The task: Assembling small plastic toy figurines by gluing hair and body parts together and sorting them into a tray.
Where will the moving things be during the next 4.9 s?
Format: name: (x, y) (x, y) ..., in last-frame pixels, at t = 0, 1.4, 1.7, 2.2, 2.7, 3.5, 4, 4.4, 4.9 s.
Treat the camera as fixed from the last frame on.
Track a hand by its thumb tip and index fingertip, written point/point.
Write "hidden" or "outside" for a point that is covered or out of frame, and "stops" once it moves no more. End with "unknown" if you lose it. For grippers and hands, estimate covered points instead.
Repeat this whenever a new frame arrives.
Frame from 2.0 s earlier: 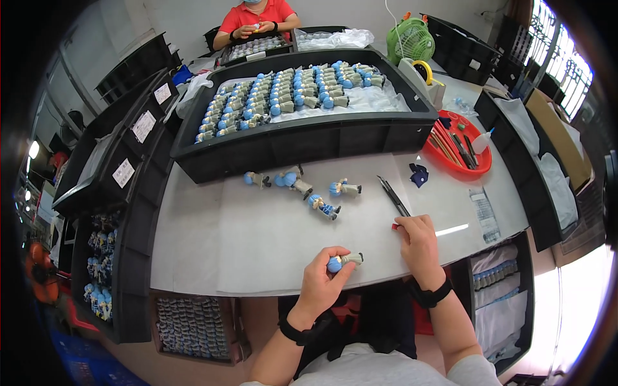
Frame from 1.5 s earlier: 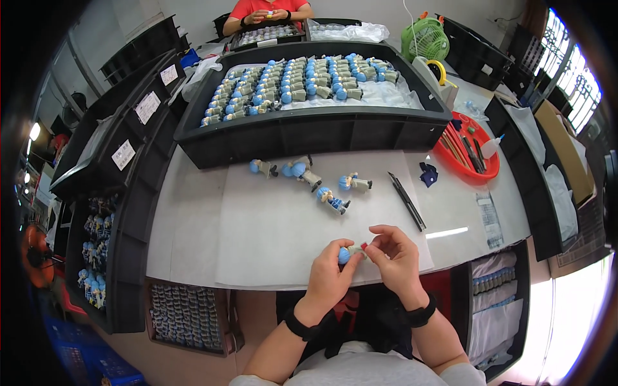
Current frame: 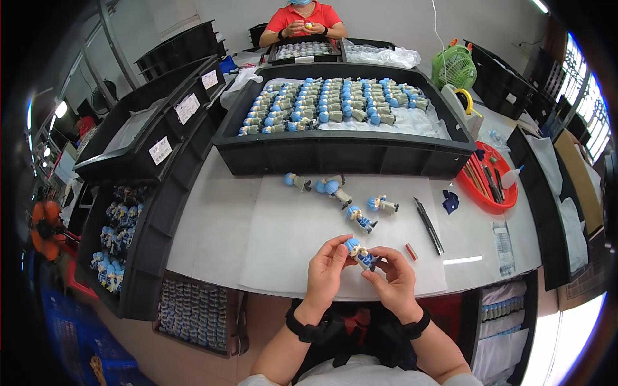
blue-haired toy figurine: (361, 255) (361, 257) (367, 259) (365, 260) (355, 259) outside outside hidden hidden
left hand: (344, 247)/(351, 238) (347, 252)/(351, 238) (356, 256)/(358, 242) (361, 264)/(356, 246) (355, 276)/(350, 245) (346, 254)/(341, 233) (346, 256)/(342, 236) (348, 269)/(351, 255) (323, 213)/(330, 200)
right hand: (366, 273)/(373, 251) (365, 276)/(381, 246) (374, 272)/(393, 244) (372, 272)/(388, 247) (361, 267)/(361, 250) outside outside (487, 355)/(491, 350) (367, 279)/(365, 269)

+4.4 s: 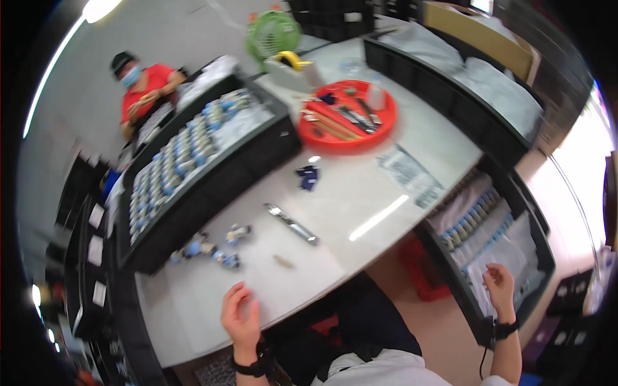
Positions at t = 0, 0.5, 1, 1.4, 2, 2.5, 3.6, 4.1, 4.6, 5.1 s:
blue-haired toy figurine: (180, 256) (180, 256) (207, 274) (244, 297) (244, 300) (243, 298) (251, 296) (249, 300) (420, 244) (492, 320)
left hand: (253, 303)/(246, 291) (201, 275)/(199, 262) (208, 283)/(202, 268) (236, 299)/(227, 282) (231, 299)/(235, 283) (234, 304)/(230, 285) (243, 299)/(243, 282) (267, 311)/(236, 289) (253, 308)/(228, 287) (246, 304)/(228, 286)
right hand: (484, 278)/(485, 270) (260, 310)/(254, 302) (259, 305)/(253, 293) (261, 303)/(253, 291) (260, 301)/(251, 289) (262, 309)/(252, 278) (265, 307)/(254, 274) (259, 301)/(253, 286) (421, 256)/(427, 240) (492, 323)/(498, 314)

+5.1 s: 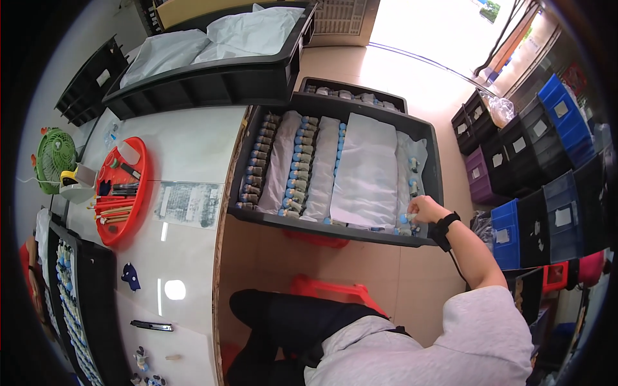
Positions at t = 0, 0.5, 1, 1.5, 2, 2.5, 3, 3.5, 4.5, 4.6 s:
blue-haired toy figurine: (154, 381) (154, 381) (154, 381) (167, 376) outside stops
left hand: outside outside outside outside/(162, 381) outside outside outside stops
right hand: (413, 221)/(411, 210) (403, 222)/(404, 214) (259, 268)/(244, 257) outside/(185, 380) outside outside outside/(178, 381) outside/(178, 382) outside/(140, 376) outside/(125, 376)

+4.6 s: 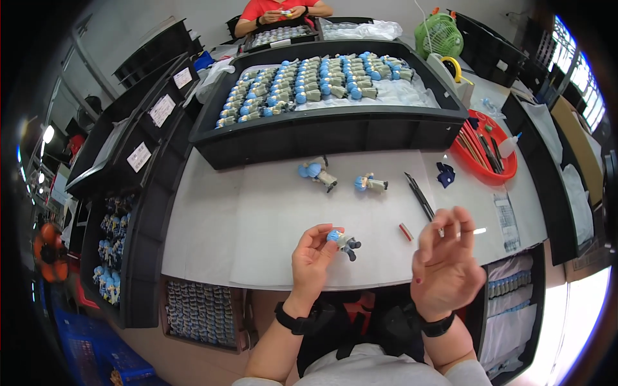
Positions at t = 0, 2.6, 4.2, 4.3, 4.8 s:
blue-haired toy figurine: (344, 242) hidden (363, 259) stops
small red eraser block: (406, 232) (406, 232) (377, 250) (373, 252) (372, 246)

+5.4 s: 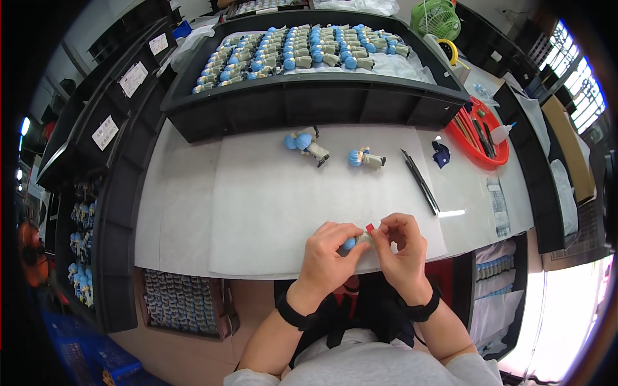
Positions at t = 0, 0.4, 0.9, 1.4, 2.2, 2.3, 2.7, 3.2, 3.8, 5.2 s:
small red eraser block: (371, 229) (377, 233) (376, 233) (373, 232) (395, 218) (383, 231) (377, 236) (371, 234) (374, 232) (372, 229)
right hand: (378, 233)/(387, 223) (379, 234)/(389, 225) (379, 235)/(390, 226) (379, 234)/(390, 227) (397, 220)/(408, 210) (389, 231)/(401, 220) (379, 237)/(390, 229) (376, 235)/(389, 229) stops

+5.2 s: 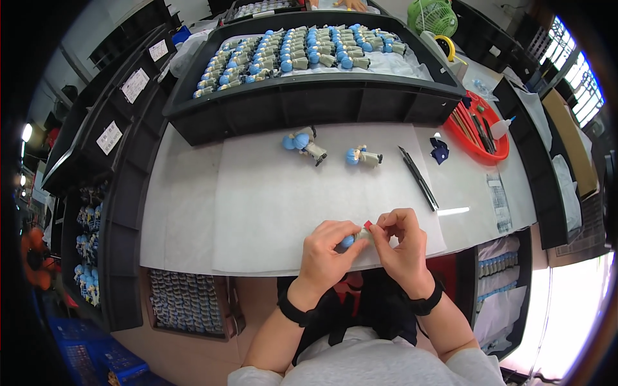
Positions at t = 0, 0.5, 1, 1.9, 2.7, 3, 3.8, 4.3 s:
small red eraser block: (369, 226) (378, 235) (389, 205) (389, 205) (388, 233) (376, 234) (394, 204) (394, 204)
left hand: (363, 242)/(357, 231) (365, 242)/(357, 230) (363, 244)/(353, 219) (359, 239)/(356, 224) (359, 240)/(361, 230) (359, 238)/(361, 229) (354, 244)/(349, 214) (341, 228)/(343, 211)
right hand: (373, 229)/(387, 224) (382, 235)/(395, 232) (385, 221)/(382, 212) (431, 212)/(433, 196) (388, 234)/(389, 223) (379, 233)/(381, 222) (379, 228)/(374, 210) (355, 258)/(371, 212)

